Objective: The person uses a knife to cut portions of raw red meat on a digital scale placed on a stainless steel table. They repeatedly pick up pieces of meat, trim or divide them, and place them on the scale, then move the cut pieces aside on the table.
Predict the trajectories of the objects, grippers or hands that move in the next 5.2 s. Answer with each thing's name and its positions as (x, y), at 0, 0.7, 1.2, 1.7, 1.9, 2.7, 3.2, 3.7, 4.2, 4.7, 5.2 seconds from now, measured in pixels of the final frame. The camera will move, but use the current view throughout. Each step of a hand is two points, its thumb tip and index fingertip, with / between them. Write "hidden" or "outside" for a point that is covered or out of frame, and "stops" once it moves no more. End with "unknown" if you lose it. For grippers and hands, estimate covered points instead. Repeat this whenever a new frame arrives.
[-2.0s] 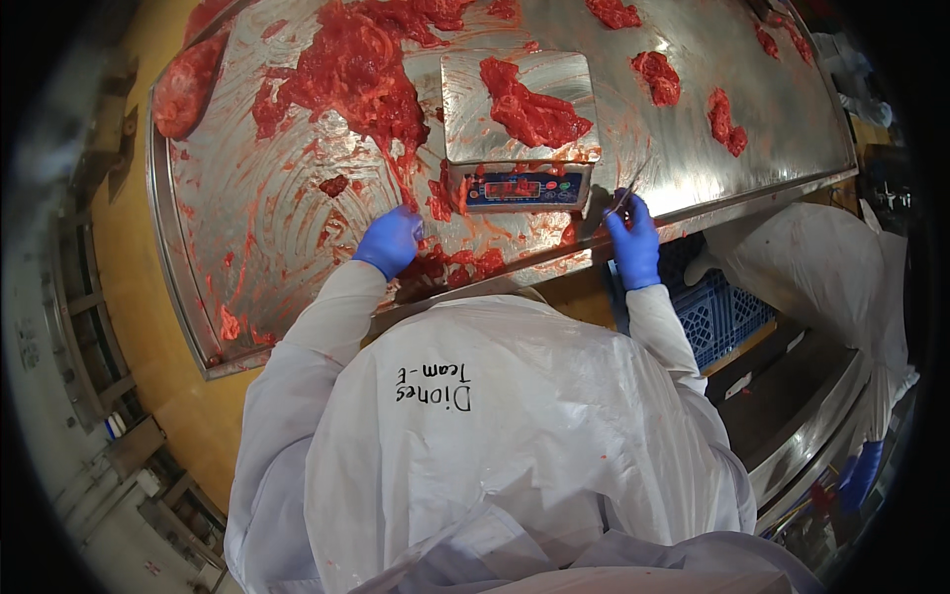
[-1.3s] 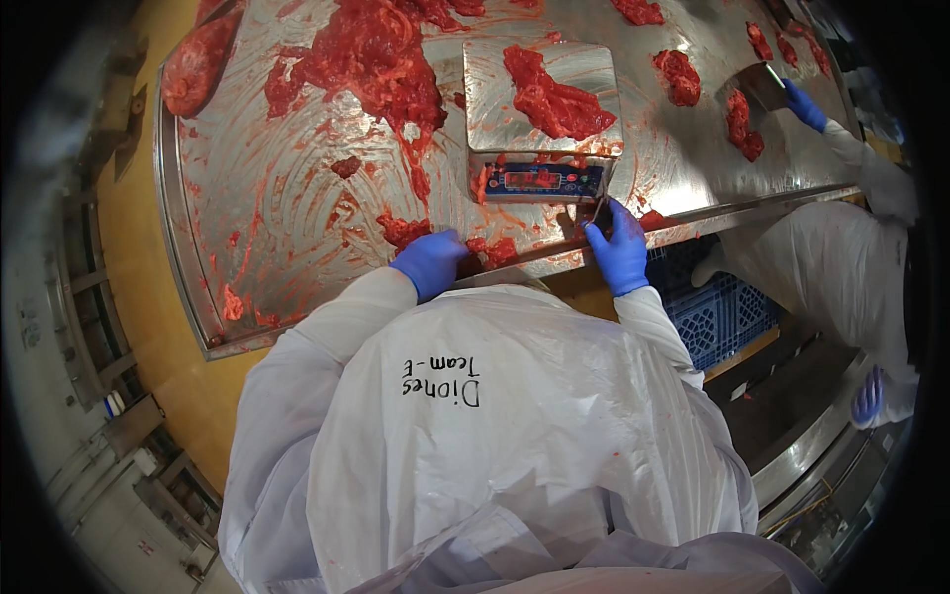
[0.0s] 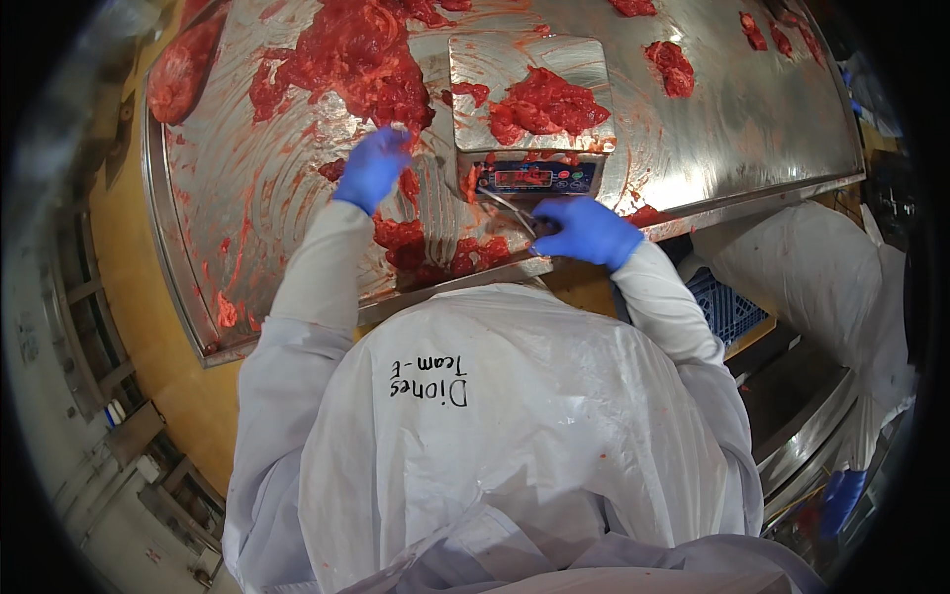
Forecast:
metal scissors: (514, 212) (625, 202) (548, 141) (658, 106) (633, 141) (599, 191) (628, 204) (611, 185) (624, 208) (589, 207) (501, 159)
elongated raw meat portion: (546, 107) (546, 107) (537, 106) (670, 73) (670, 73) (670, 73) hidden hidden hidden hidden hidden
raw meat portion with fat streak: hidden hidden hidden hidden (385, 92) (436, 153) (533, 102) stops
small raw meat chunk: hidden hidden hidden (401, 245) (401, 245) (401, 245) (401, 245) (512, 150) hidden hidden hidden
left hand: (409, 157)/(411, 134) (379, 182)/(355, 147) (454, 121)/(437, 64) (412, 164)/(404, 127) (403, 114)/(389, 76) (442, 171)/(446, 164) (448, 164)/(443, 143) (487, 161)/(493, 146) (421, 273)/(426, 266) (424, 111)/(429, 94) (462, 121)/(458, 112)
right hand: (539, 239)/(534, 217) (611, 214)/(616, 193) (512, 164)/(534, 88) (620, 112)/(645, 96) (611, 158)/(639, 136) (569, 222)/(586, 181) (595, 229)/(609, 197) (581, 213)/(593, 178) (593, 234)/(605, 202) (568, 231)/(577, 198) (522, 203)/(517, 187)

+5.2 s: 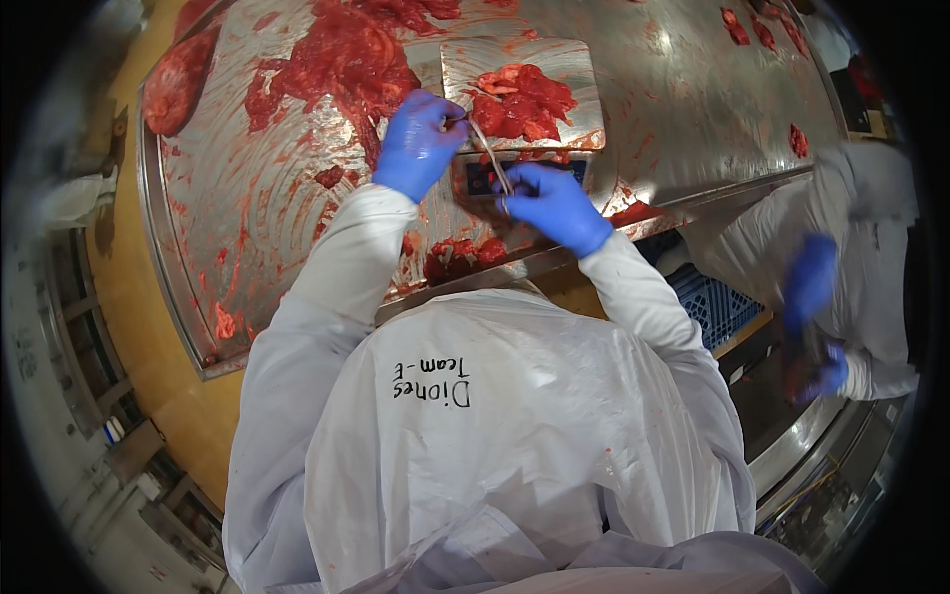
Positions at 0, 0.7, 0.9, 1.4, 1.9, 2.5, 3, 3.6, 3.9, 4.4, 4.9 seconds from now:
metal scissors: (493, 160) (498, 148) (488, 136) (458, 115) (624, 188) (568, 218) (557, 200) (555, 217) (555, 210) (515, 159) (494, 143)
raw meat portion with fat streak: (521, 101) (521, 101) (521, 101) (528, 97) (655, 103) (655, 103) (655, 103) (655, 103) (655, 103) hidden hidden
rounded raw meat portion: hidden hidden (265, 96) (265, 96) (265, 96) (332, 104) (411, 145) (537, 97) stops
thin raw meat strip: hidden hidden hidden (358, 159) (358, 159) (358, 159) (358, 159) (416, 189) (458, 149) (473, 105) (465, 113)
left hand: (454, 125)/(450, 116) (460, 138)/(455, 132) (456, 154)/(449, 151) (415, 227)/(409, 216) (315, 193)/(269, 178) (369, 115)/(357, 97) (425, 158)/(420, 143) (419, 228)/(417, 215) (467, 166)/(471, 159) (454, 115)/(454, 95) (461, 152)/(457, 141)
right hand: (515, 203)/(510, 188) (507, 171)/(492, 173) (496, 157)/(483, 155) (453, 138)/(457, 89) (595, 206)/(606, 194) (553, 236)/(568, 220) (546, 231)/(561, 206) (545, 244)/(558, 216) (546, 240)/(561, 213) (519, 200)/(515, 183) (512, 157)/(494, 165)

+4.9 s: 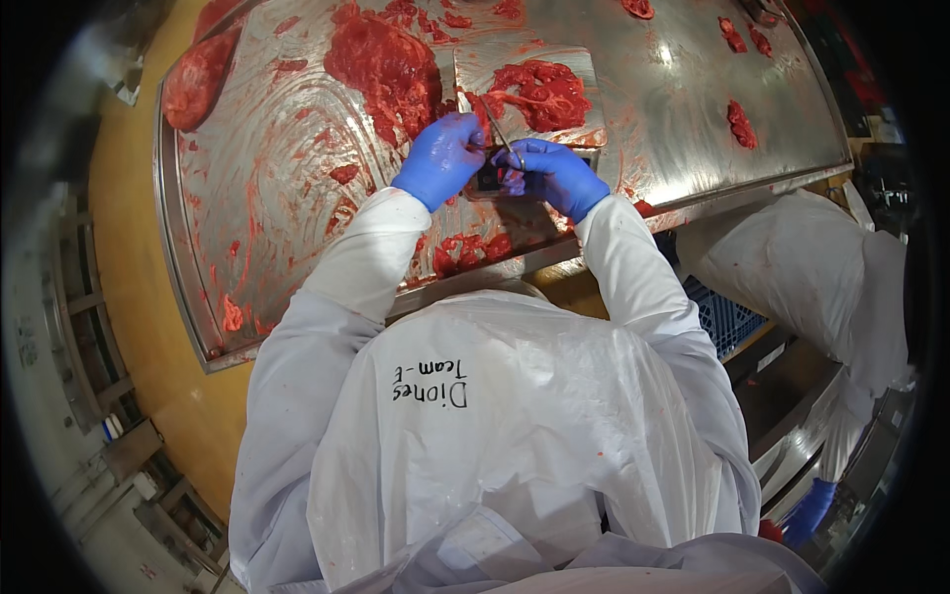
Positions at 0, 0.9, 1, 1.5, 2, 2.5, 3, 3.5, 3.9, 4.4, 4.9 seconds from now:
metal scissors: (502, 140) (568, 205) (596, 198) (544, 150) (521, 140) (516, 142) (507, 165) (611, 154) (492, 168) (618, 131) (627, 139)
thin raw meat strip: (475, 113) (382, 166) hidden hidden hidden hidden hidden hidden hidden hidden hidden
left hand: (471, 149)/(467, 139) (418, 234)/(421, 227) (417, 195)/(420, 185) (498, 128)/(498, 119) (491, 148)/(496, 137) (485, 158)/(489, 144) (465, 166)/(471, 142) (430, 112)/(411, 76) (448, 108)/(445, 68) (409, 164)/(409, 140) (402, 148)/(396, 135)
right hand: (519, 152)/(502, 161) (575, 244)/(557, 232) (603, 233)/(584, 221) (547, 188)/(535, 178) (530, 154)/(514, 156) (522, 151)/(511, 159) (510, 178)/(500, 179) (604, 184)/(598, 169) (486, 190)/(484, 160) (602, 157)/(629, 131) (606, 161)/(631, 132)

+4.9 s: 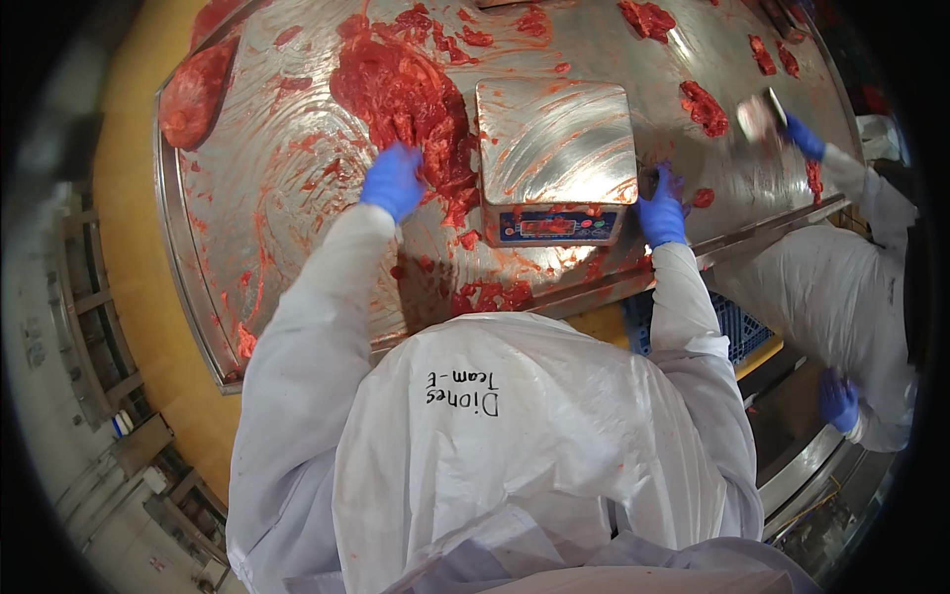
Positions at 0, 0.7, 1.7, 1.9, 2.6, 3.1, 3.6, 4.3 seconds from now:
metal scissors: (653, 172) (581, 252) (580, 249) (575, 253) (542, 205) (548, 208) (544, 193) (547, 237)
ragged raw meat portion: hidden (424, 117) (556, 153) stops
left hand: (419, 177)/(413, 163) (440, 139)/(441, 123) (486, 141)/(476, 107) (444, 228)/(444, 214) (491, 145)/(493, 124) (517, 212)/(518, 201) (519, 228)/(518, 220) (366, 208)/(366, 178)
right hand: (630, 194)/(657, 165) (571, 279)/(584, 256) (570, 278)/(584, 255) (566, 278)/(582, 259) (543, 249)/(544, 229) (559, 220)/(538, 219) (547, 202)/(536, 205) (555, 266)/(539, 247)

